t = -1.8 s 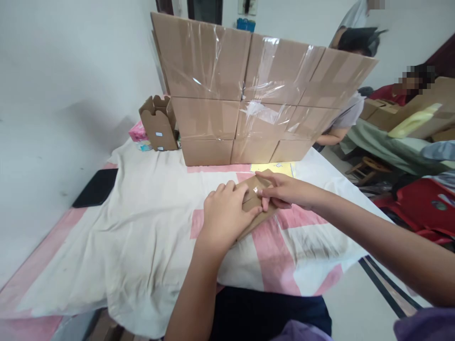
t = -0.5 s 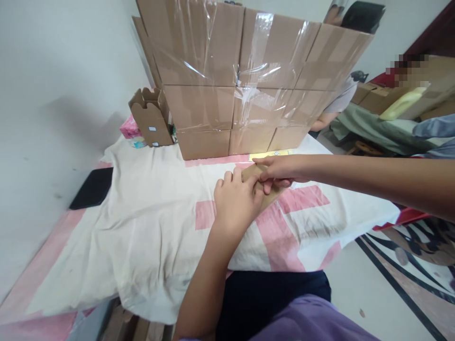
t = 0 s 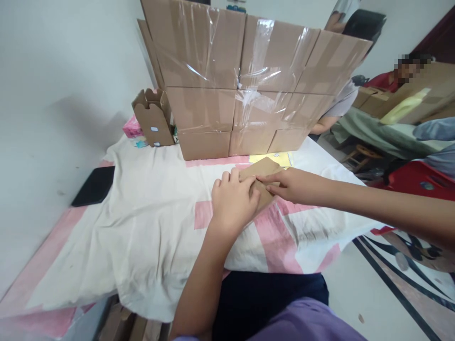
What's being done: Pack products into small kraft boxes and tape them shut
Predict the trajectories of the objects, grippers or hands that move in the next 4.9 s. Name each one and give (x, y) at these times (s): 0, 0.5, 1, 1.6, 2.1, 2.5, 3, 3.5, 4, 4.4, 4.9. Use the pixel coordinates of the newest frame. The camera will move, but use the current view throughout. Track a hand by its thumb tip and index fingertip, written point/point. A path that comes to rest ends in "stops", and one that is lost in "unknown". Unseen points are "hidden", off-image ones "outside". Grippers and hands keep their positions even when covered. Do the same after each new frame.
small kraft box with taped seam: (256, 188) (263, 185) (251, 175) (230, 186) (227, 184) (227, 185) (226, 184) (233, 187) (248, 175) (248, 174) (226, 188)
small white label sticker: hidden hidden hidden hidden (157, 145) (159, 151) (173, 149) (221, 141) (277, 193) (273, 196) (263, 180)
left hand: (254, 189)/(254, 183) (254, 190)/(255, 182) (243, 187)/(244, 176) (185, 154)/(189, 157) (171, 152)/(163, 147) (167, 148)/(162, 148) (178, 149)/(170, 148) (226, 150)/(218, 138) (274, 195)/(276, 188) (271, 197)/(273, 184) (225, 177)/(216, 156)
right hand: (268, 189)/(258, 180) (268, 200)/(260, 184) (275, 188)/(273, 162) (252, 197)/(254, 182) (257, 198)/(252, 178) (256, 198)/(251, 181) (256, 197)/(253, 181) (263, 193)/(263, 178) (278, 198)/(279, 194) (272, 197)/(273, 202) (263, 180)/(261, 183)

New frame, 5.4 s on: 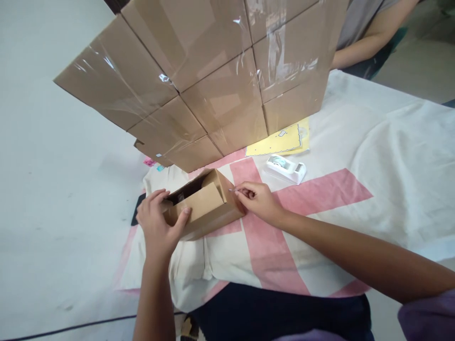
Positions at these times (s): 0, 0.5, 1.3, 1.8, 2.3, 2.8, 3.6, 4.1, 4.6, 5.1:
small white label sticker: (234, 190) (231, 189) (232, 190) (224, 199) stops
left hand: (187, 207)/(171, 192) (178, 212)/(165, 203) (180, 208)/(164, 188) (185, 205)/(171, 184) (177, 206)/(161, 190) (181, 205)/(162, 187) (182, 204)/(162, 185) (184, 205)/(162, 187) (184, 206)/(162, 188) (171, 205)/(160, 193)
right hand: (237, 193)/(234, 195) (237, 192)/(232, 194) (235, 193)/(228, 191) (237, 216)/(220, 198) (236, 212)/(222, 199) (235, 215)/(221, 196) (236, 214)/(223, 203) (235, 212)/(223, 194) (236, 211)/(225, 203) (233, 200)/(220, 175)

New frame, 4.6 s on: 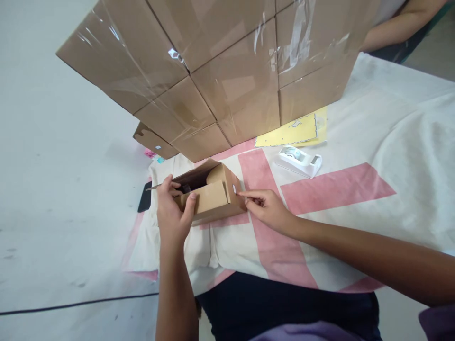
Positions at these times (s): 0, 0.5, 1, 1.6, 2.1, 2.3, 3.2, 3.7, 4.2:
small kraft box with taped seam: (206, 193) (204, 195) (202, 195) (204, 196) (202, 196) (202, 196) (200, 200) (202, 206) outside
left hand: (193, 194)/(171, 175) (180, 193)/(169, 180) (178, 189)/(180, 186) (188, 189)/(188, 191) (199, 208)/(195, 188) (200, 208)/(197, 189) (201, 209)/(196, 188) (206, 217)/(192, 195) (204, 192)/(202, 177)
right hand: (246, 202)/(234, 194) (244, 191)/(232, 164) (217, 189)/(207, 171) (222, 191)/(215, 184) (223, 192)/(217, 185) (223, 192)/(217, 185) (220, 213)/(218, 184) (225, 228)/(217, 199) unknown

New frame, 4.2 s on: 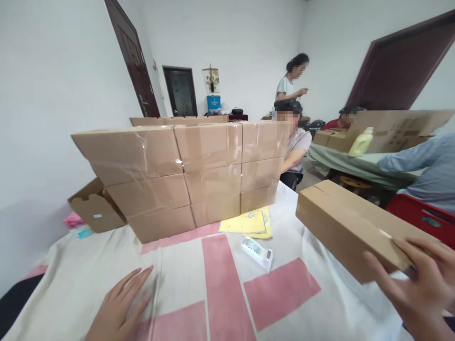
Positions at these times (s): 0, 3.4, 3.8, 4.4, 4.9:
small kraft box with notched flaps: (98, 207) hidden outside (185, 316) outside
pink wet wipes pack: (73, 221) hidden hidden outside outside
right hand: (365, 254)/(392, 247) (246, 329)/(242, 291) (226, 323)/(228, 314) (227, 321)/(226, 308) outside

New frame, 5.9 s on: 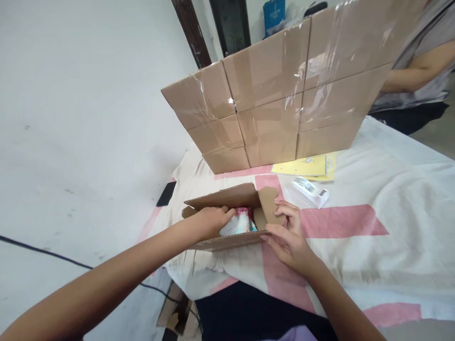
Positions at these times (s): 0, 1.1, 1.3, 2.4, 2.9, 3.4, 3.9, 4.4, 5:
left hand: (218, 228)/(233, 216) (226, 234)/(228, 215) (227, 234)/(229, 216) (198, 216)/(193, 194) (229, 227)/(223, 208) stops
right hand: (266, 232)/(266, 233) (266, 231)/(263, 232) (265, 230)/(266, 221) (249, 217)/(253, 176) (262, 211)/(255, 198) (321, 186)/(324, 192) (311, 190)/(318, 191) (315, 189)/(320, 190) (327, 193)/(328, 197)

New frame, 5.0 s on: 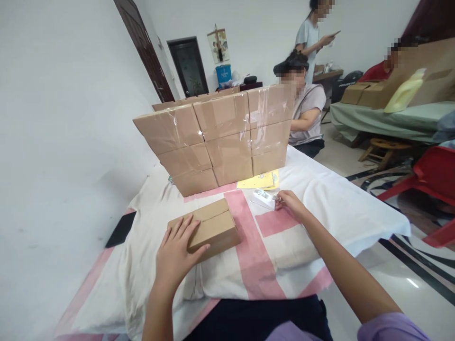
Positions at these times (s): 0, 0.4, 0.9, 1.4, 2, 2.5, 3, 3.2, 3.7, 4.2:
right hand: (276, 197)/(277, 200) (274, 199)/(278, 203) (276, 196)/(286, 202) (273, 198)/(284, 201) (273, 197)/(284, 200) (277, 198)/(281, 206) (276, 203)/(280, 207) (276, 202)/(283, 208) (273, 203)/(283, 207) (274, 209)/(285, 211)

